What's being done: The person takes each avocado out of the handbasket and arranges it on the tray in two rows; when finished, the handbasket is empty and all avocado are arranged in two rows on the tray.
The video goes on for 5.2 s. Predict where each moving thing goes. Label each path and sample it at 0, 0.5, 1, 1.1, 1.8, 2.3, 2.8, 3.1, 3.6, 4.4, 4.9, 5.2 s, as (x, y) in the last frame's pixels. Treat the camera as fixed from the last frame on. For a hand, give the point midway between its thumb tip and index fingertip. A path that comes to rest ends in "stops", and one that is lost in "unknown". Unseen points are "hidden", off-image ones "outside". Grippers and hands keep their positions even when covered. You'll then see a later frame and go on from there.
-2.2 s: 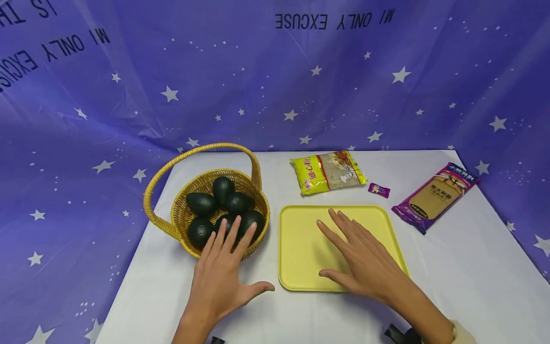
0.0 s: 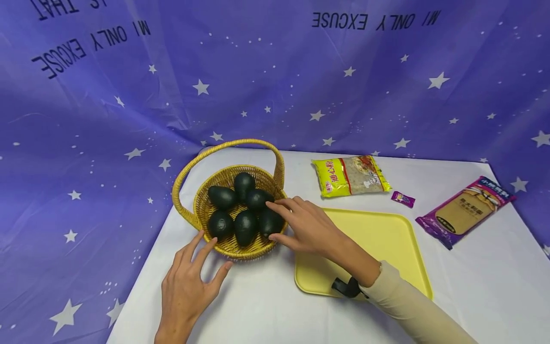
dark green avocado: (272, 223) (272, 223) (272, 223) (272, 223) (269, 223) (268, 222) (269, 223) (270, 223) (271, 221) (276, 219) (280, 222) (283, 222)

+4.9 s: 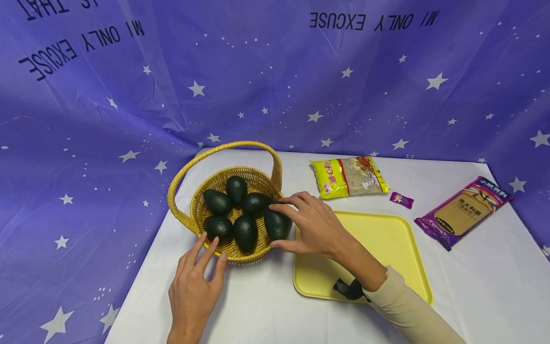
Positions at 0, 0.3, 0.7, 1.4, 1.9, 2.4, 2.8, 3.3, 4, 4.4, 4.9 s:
dark green avocado: (278, 225) (281, 225) (287, 227) (300, 224) (312, 223) (316, 225) (316, 225) (313, 226) stops
right hand: (269, 227) (272, 229) (278, 231) (292, 230) (305, 228) (310, 228) (310, 229) (307, 229) stops

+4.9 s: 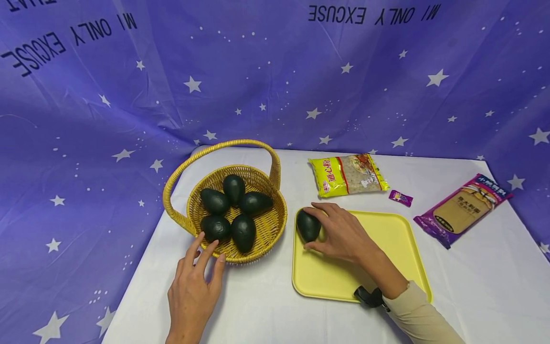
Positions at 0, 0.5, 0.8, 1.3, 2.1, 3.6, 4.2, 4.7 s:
right hand: (303, 229) (303, 227) (302, 226) (295, 224) (284, 223) (252, 230) (241, 232) (237, 234)

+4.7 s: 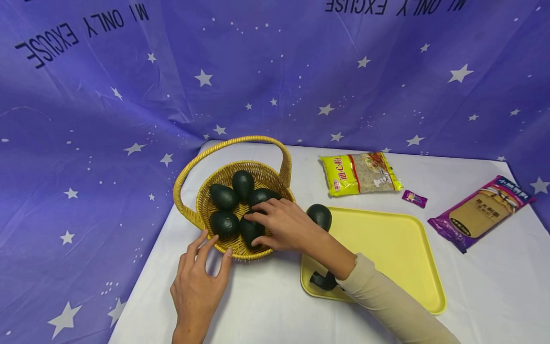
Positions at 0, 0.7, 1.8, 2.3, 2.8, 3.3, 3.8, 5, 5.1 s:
dark green avocado: (253, 230) (252, 230) (253, 230) (253, 229) (255, 227) (258, 223) (265, 221) (284, 217) (286, 217)
right hand: (246, 232) (246, 233) (246, 235) (245, 234) (247, 230) (251, 227) (258, 225) (278, 221) (280, 220)

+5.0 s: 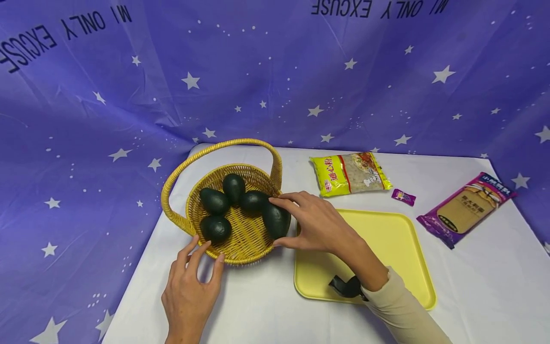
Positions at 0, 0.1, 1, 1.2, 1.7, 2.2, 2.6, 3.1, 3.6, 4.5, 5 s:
dark green avocado: (276, 220) (277, 220) (293, 221) (296, 223) (303, 229) (309, 232) (313, 235) (314, 242) (314, 249) (310, 266) (311, 270)
right hand: (270, 223) (271, 223) (286, 226) (289, 228) (297, 232) (303, 234) (308, 238) (310, 246) (309, 253) (306, 271) (306, 275)

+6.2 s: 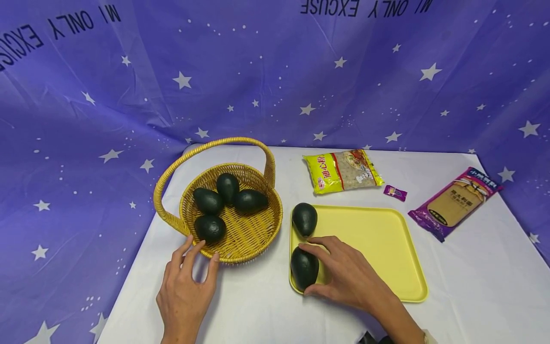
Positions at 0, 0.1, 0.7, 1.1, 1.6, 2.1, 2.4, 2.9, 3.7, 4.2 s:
right hand: (300, 271) (300, 269) (297, 255) (291, 244) (278, 239) (268, 234) (264, 229) (257, 222) (251, 212) (247, 211)

